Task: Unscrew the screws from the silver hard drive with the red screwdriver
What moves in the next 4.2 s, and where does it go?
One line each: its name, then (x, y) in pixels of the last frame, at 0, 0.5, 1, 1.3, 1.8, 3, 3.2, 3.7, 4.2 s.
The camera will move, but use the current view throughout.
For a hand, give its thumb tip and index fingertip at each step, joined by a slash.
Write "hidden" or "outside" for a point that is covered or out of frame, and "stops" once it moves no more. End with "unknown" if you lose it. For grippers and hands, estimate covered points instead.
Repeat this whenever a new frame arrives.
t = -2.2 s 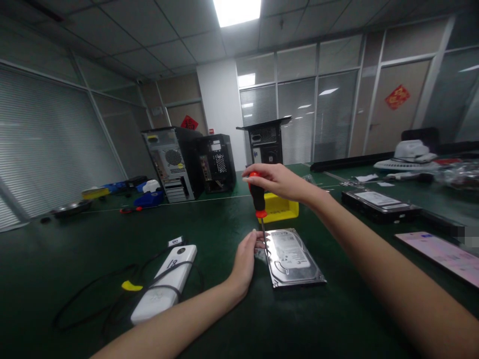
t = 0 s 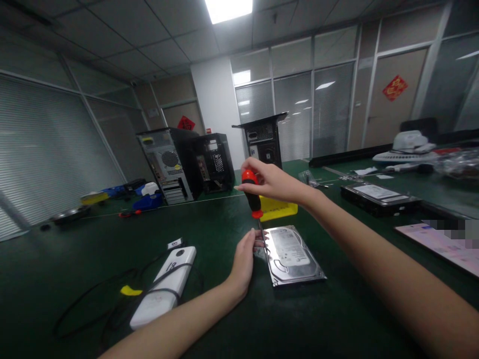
right hand: (240, 190)/(243, 177) (239, 188)/(240, 185) (246, 183)/(249, 187) (246, 184)/(257, 184) (249, 174)/(251, 184) (247, 177)/(245, 183) (245, 184)/(255, 185) (247, 177)/(250, 185) (243, 181)/(254, 187)

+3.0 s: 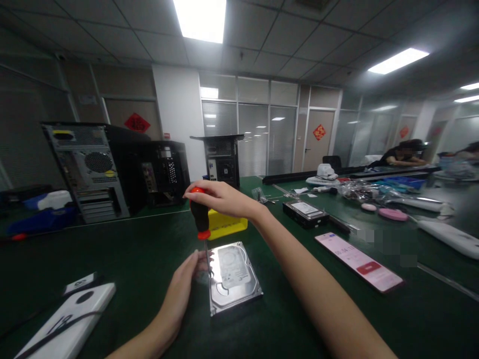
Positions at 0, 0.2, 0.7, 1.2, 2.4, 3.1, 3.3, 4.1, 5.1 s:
left hand: (201, 249)/(212, 254) (202, 249)/(213, 254) (199, 251)/(212, 254) (199, 251)/(212, 255) (200, 251)/(212, 255) (202, 254)/(213, 256) (203, 255)/(214, 257) (232, 327)/(203, 242) (232, 312)/(201, 243)
right hand: (188, 197)/(189, 203) (186, 204)/(199, 204) (189, 197)/(195, 204) (184, 201)/(199, 206) (180, 210)/(202, 207) (184, 202)/(201, 201) (194, 197)/(189, 200) (191, 202)/(202, 202) (195, 206)/(205, 201)

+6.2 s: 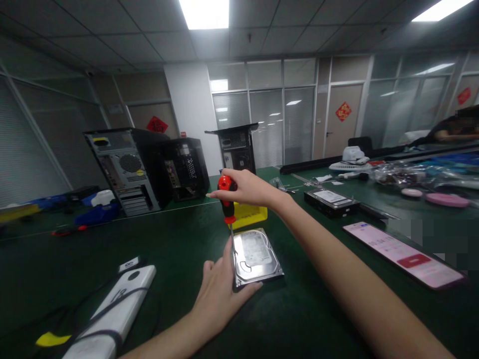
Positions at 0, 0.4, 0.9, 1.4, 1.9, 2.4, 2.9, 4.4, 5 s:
right hand: (213, 196)/(227, 189) (210, 199)/(226, 191) (214, 196)/(215, 182) (214, 189)/(218, 185) (214, 186)/(216, 184) (216, 186)/(213, 185) (217, 188)/(212, 178) (214, 194)/(215, 185) (216, 190)/(211, 183)

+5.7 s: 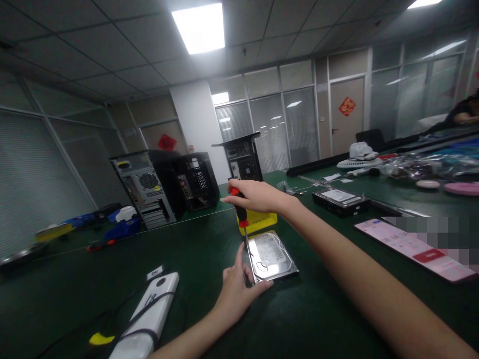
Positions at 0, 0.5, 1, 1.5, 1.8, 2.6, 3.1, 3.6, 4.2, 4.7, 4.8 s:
right hand: (224, 200)/(229, 195) (232, 192)/(235, 190) (231, 188)/(228, 191) (225, 195)/(224, 196) (225, 195)/(231, 195) (227, 197)/(221, 193) (228, 194)/(229, 199) (227, 196)/(235, 197) stops

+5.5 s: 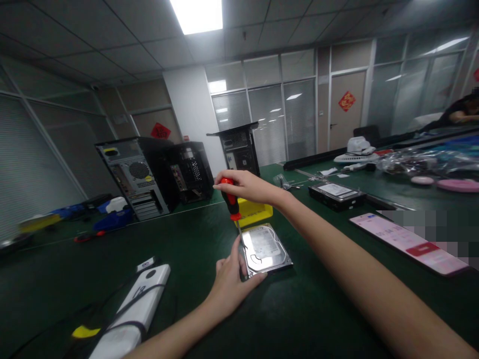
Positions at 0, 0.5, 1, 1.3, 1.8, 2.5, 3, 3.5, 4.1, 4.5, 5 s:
right hand: (218, 188)/(215, 189) (222, 185)/(215, 182) (219, 189)/(227, 188) (222, 187)/(215, 183) (224, 181)/(212, 176) (219, 184)/(220, 187) (224, 179)/(224, 182) (219, 187)/(224, 185) (217, 186)/(221, 187) (218, 186)/(229, 187) (223, 179)/(216, 179)

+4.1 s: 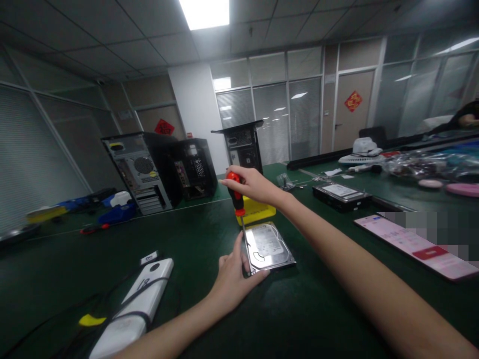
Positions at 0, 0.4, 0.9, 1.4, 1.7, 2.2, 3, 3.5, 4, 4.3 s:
right hand: (223, 183)/(226, 183) (223, 183)/(234, 184) (229, 175)/(221, 176) (221, 185)/(230, 180) (225, 180)/(230, 178) (221, 183)/(226, 186) (228, 177)/(223, 185) (221, 188)/(239, 186) (228, 177)/(234, 188) (226, 180)/(223, 187)

